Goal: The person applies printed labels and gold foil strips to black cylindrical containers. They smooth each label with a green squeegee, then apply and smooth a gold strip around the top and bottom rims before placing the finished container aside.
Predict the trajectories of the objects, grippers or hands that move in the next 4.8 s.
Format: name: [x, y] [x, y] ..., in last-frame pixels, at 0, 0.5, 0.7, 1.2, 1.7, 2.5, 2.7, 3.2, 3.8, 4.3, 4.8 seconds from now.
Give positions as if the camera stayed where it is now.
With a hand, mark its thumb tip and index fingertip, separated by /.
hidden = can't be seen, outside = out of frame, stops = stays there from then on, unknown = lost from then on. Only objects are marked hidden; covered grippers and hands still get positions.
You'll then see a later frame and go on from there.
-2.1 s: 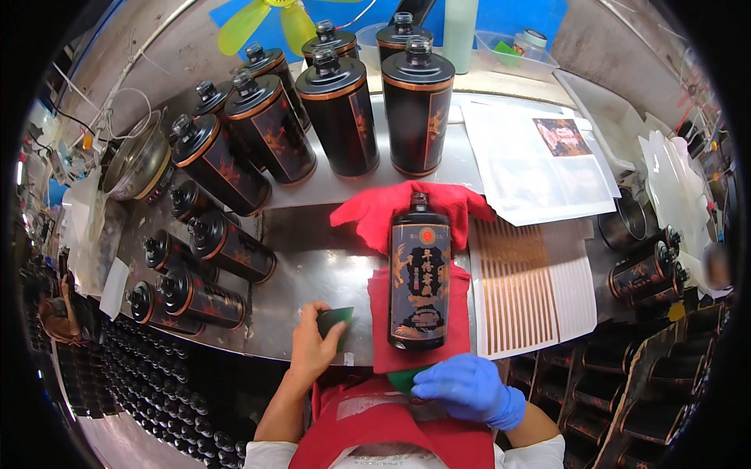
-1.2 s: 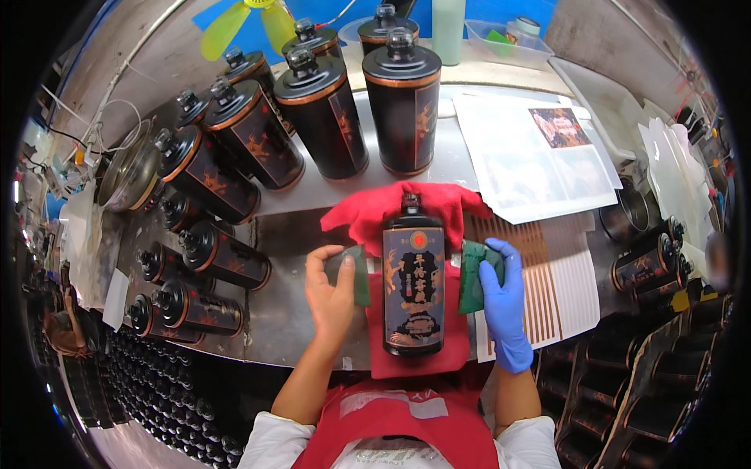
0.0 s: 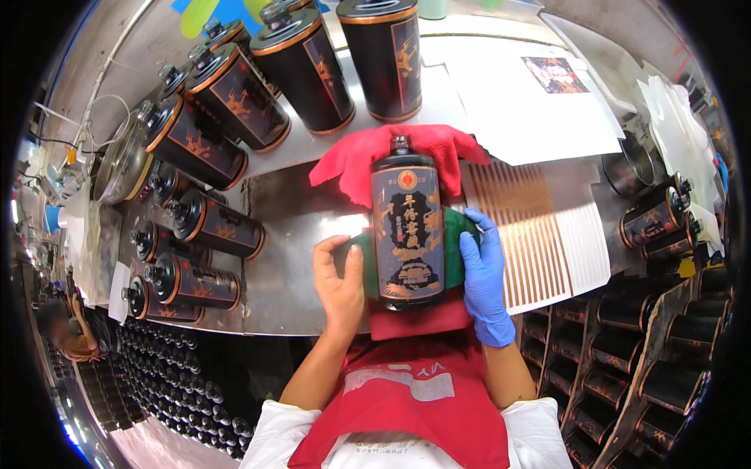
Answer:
black bottle with printed label: [407, 227] [407, 227] [403, 228] [395, 227] [408, 227] [405, 226] [408, 226] [405, 227] [403, 232] [385, 233] [386, 234]
rounded green squeegee: [360, 260] [330, 264] [324, 272] stops
large green squeegee: [458, 244] [447, 196] [440, 308] [426, 317] [440, 267] [402, 327] [446, 225] [430, 262] [431, 265] [482, 324] [554, 328]
left hand: [356, 249]/[347, 240] [333, 262]/[319, 246] [410, 315]/[376, 244] [402, 292]/[392, 255] [407, 294]/[379, 245] [411, 292]/[383, 251] [415, 294]/[384, 252] [413, 296]/[382, 256] [395, 305]/[387, 259] [389, 288]/[375, 256] [385, 301]/[350, 250]
right hand: [462, 236]/[467, 214] [451, 212]/[461, 195] [445, 320]/[456, 304] [435, 318]/[448, 305] [442, 291]/[446, 277] [433, 312]/[433, 312] [451, 263]/[452, 251] [440, 264]/[437, 238] [443, 265]/[443, 243] [491, 328]/[497, 312] [567, 294]/[561, 299]

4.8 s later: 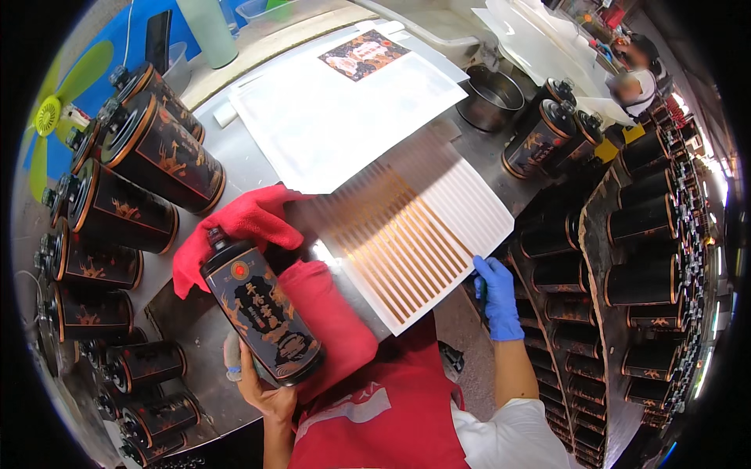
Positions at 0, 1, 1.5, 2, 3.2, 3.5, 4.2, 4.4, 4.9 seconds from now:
black bottle with printed label: [262, 311] [258, 311] [258, 311] [258, 311] [270, 301] [272, 312] [281, 308] [277, 313] [273, 312]
large green squeegee: [481, 295] [429, 247] [425, 208] [421, 206] [404, 212] [361, 254] [357, 249] [321, 273] [308, 285]
gold foil strip: [433, 215] [331, 246] [329, 222] [326, 223] [297, 232] [271, 249] [273, 247] [254, 259] [243, 264]
left hand: [296, 367]/[241, 340] [213, 319]/[214, 318] [207, 279]/[205, 276] [215, 276]/[210, 277] [335, 362]/[305, 328] [324, 388]/[243, 345] [321, 372]/[314, 342] [328, 381]/[278, 354] [340, 379]/[289, 335]
right hand: [477, 259]/[474, 265] [375, 192]/[381, 194] [384, 158]/[389, 165] [383, 161]/[387, 168] [365, 177]/[370, 181] [319, 209]/[326, 210] [311, 205]/[317, 209] [281, 227]/[287, 229] [257, 245]/[264, 248]

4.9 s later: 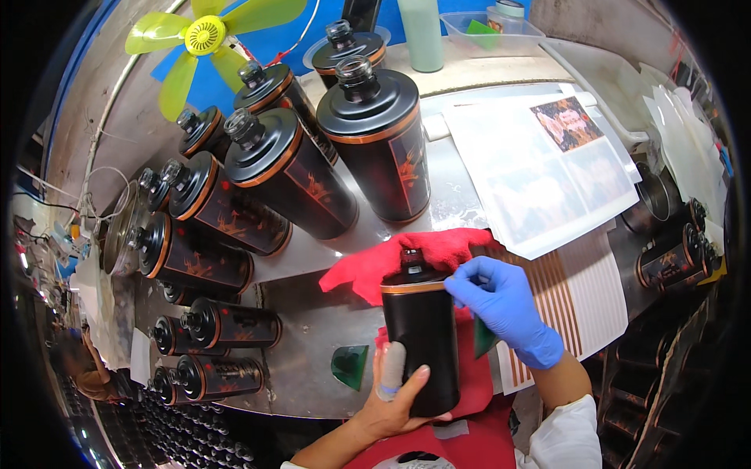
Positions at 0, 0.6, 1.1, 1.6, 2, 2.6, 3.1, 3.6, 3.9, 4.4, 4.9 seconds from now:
large green squeegee: [483, 337] [477, 334] [513, 322] [512, 331] [508, 327] [467, 294] [469, 295] [459, 292] [470, 288] [470, 288] [463, 286]
left hand: [450, 419]/[433, 369] [443, 408]/[445, 370] [382, 341]/[339, 297] [411, 282]/[358, 233] [416, 280]/[361, 232] [475, 407]/[418, 338] [434, 419]/[384, 336] [449, 409]/[417, 355] [447, 418]/[410, 367] [439, 420]/[400, 366] [439, 413]/[378, 355]
right hand: [451, 281]/[452, 285] [441, 281]/[446, 283] [484, 276]/[486, 282] [484, 292]/[484, 298] [485, 284]/[484, 294] [472, 290]/[474, 248] [471, 283]/[475, 254] [458, 282]/[463, 251] [471, 277]/[476, 246] [473, 273]/[476, 245] [463, 273]/[467, 245]

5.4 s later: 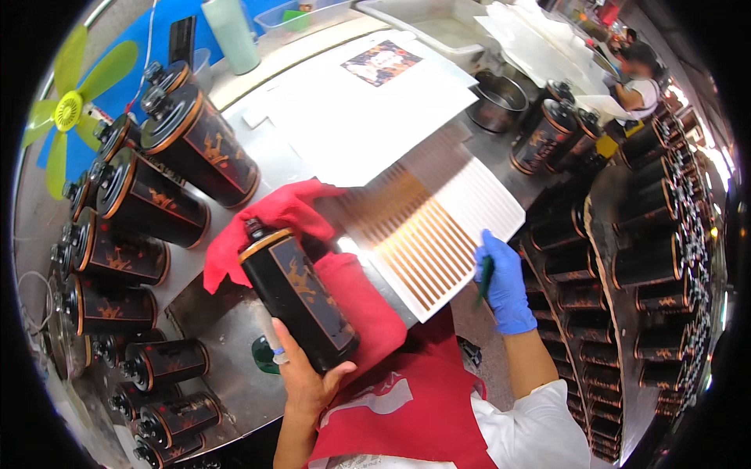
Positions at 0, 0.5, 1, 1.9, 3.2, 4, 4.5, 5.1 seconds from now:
large green squeegee: [485, 279] [504, 292] [502, 289] [498, 280] [472, 296] [459, 309] [424, 339] [404, 360]
gold foil strip: [446, 217] [462, 226] [432, 350] [398, 314] [385, 324] [379, 328] [354, 349] [341, 360]
left hand: [359, 365]/[273, 320] [359, 354]/[274, 315] [439, 380]/[428, 341] [331, 364]/[324, 370] [341, 345]/[297, 317] [363, 348]/[321, 306] [353, 361]/[274, 324] [352, 362]/[268, 319]
right hand: [480, 241]/[474, 252] [499, 259]/[494, 260] [458, 345]/[460, 339] [473, 250]/[476, 255] [444, 272]/[447, 270] [425, 285]/[428, 283] [388, 318]/[389, 315] [363, 343]/[366, 340]

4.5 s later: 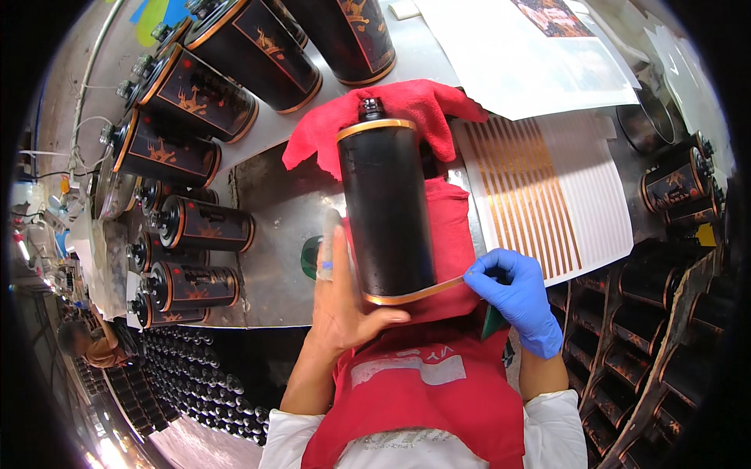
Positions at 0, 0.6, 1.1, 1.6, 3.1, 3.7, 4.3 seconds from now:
large green squeegee: [493, 320] [464, 333] [476, 324] [485, 291] [457, 304] stops
gold foil strip: [417, 294] [397, 300] [399, 300] [401, 295] stops
left hand: [409, 307]/[344, 228] [408, 308]/[339, 220] [416, 294]/[372, 220] [410, 292]/[364, 216] [397, 284]/[360, 221] [397, 289]/[358, 227] [391, 285]/[355, 222]
right hand: [469, 278]/[471, 275] [432, 293]/[436, 291] [444, 283]/[447, 282] [491, 262]/[480, 246] [452, 300]/[464, 268] [454, 296]/[465, 266] [457, 295]/[466, 265]

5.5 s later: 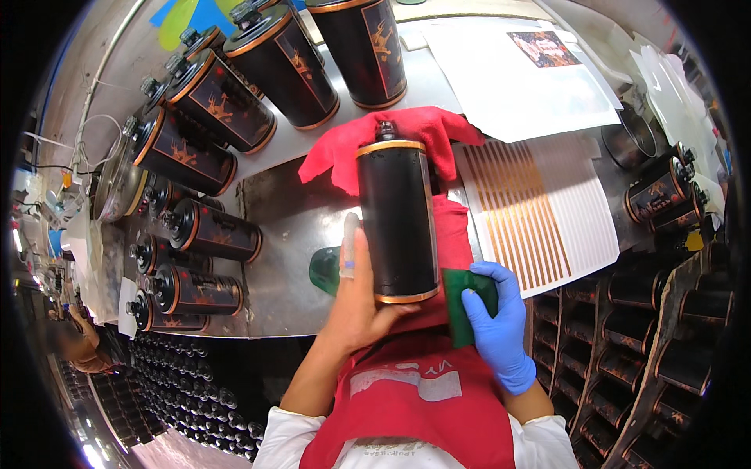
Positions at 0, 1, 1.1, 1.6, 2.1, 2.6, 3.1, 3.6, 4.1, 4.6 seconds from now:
black bottle with printed label: [398, 218] [401, 214] [399, 215] [399, 216] [609, 363] [703, 304] hidden hidden hidden hidden
large green squeegee: [467, 304] [531, 244] [497, 197] [421, 146] [649, 395] [710, 329] [667, 349] [490, 263] [495, 306] [476, 333]
gold foil strip: [391, 145] [394, 147] [391, 147] [376, 153] [637, 343] [721, 297] hidden hidden hidden hidden
gold foil strip: [407, 298] [406, 294] [399, 296] [406, 298] [509, 428] [670, 308] hidden hidden hidden hidden
plain black bottle: hidden hidden hidden hidden hidden hidden hidden [255, 436] [267, 419] [401, 257]
left hand: [408, 301]/[368, 232] [467, 319]/[470, 292] [460, 327]/[457, 301] [418, 290]/[366, 242] [442, 314]/[409, 281] [385, 269]/[355, 225] [370, 279]/[347, 252] [259, 423]/[250, 433] [250, 418]/[249, 423] [386, 188]/[376, 168]
right hand: [462, 295]/[472, 269] [519, 187]/[509, 197] [464, 139]/[453, 141] [381, 129]/[395, 126] [692, 325]/[689, 292] unknown

